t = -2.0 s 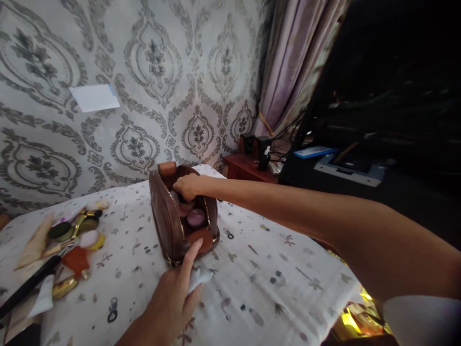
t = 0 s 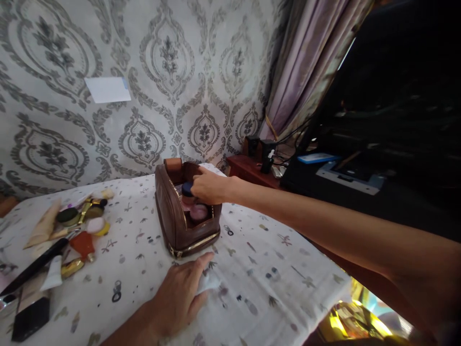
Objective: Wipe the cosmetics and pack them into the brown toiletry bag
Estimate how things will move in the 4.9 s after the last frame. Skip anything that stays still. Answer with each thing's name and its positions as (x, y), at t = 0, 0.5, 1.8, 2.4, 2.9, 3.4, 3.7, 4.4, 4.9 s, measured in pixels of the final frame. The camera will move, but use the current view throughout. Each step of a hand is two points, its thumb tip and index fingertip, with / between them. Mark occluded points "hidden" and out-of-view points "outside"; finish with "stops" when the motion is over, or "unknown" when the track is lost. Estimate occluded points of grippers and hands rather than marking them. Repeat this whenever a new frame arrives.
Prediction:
white wipe: (208, 281) (208, 281) (207, 278) (127, 268) (25, 221) hidden hidden hidden outside
left hand: (200, 290)/(213, 257) (201, 290)/(214, 260) (202, 285)/(215, 264) (135, 265)/(131, 284) (55, 225)/(56, 228) outside outside outside outside
right hand: (197, 196)/(202, 197) (198, 208)/(198, 206) (199, 200)/(201, 202) (139, 327)/(139, 338) (71, 320)/(88, 325) (82, 319)/(94, 330) (84, 319)/(95, 333) (81, 323)/(94, 335) (77, 325)/(87, 333)

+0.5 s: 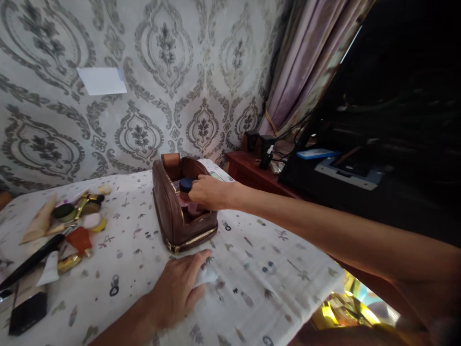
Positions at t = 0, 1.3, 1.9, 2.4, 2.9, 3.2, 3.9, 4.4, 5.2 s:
white wipe: (205, 274) (204, 272) (124, 263) (18, 217) hidden hidden hidden outside (107, 309)
red jar with gold lid: hidden hidden outside outside outside outside outside outside (106, 301)
left hand: (199, 283)/(212, 254) (200, 279)/(213, 258) (132, 260)/(128, 278) (50, 221)/(51, 224) outside outside outside outside (112, 257)/(131, 255)
right hand: (195, 204)/(195, 201) (196, 195)/(198, 197) (136, 320)/(136, 330) (68, 313)/(86, 318) (79, 312)/(92, 323) (81, 313)/(93, 325) (79, 316)/(92, 328) (74, 319)/(85, 326) (107, 306)/(121, 266)

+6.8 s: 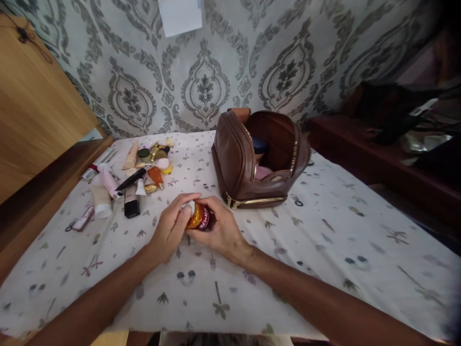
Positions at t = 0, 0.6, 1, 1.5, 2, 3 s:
white wipe: (189, 207) (192, 211) (177, 214) (187, 212) (176, 218) (180, 210)
left hand: (188, 206)/(200, 197) (195, 211)/(200, 190) (177, 193)/(191, 186) (186, 205)/(192, 186) (180, 204)/(186, 183) (188, 207)/(191, 195)
right hand: (189, 227)/(193, 208) (191, 228)/(191, 212) (184, 227)/(192, 201) (191, 220)/(196, 195) (190, 221)/(195, 199) (185, 225)/(187, 210)

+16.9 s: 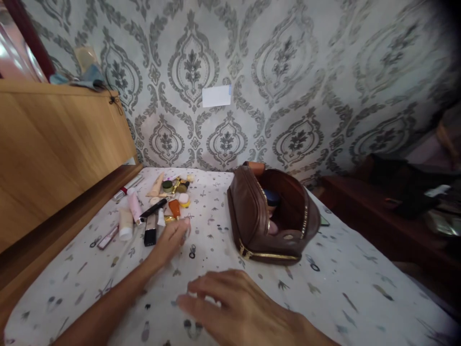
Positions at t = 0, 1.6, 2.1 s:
foundation bottle with black cap: (151, 231) hidden (213, 254)
right hand: (196, 308)/(175, 304) (209, 275)/(203, 269) (209, 266)/(208, 259)

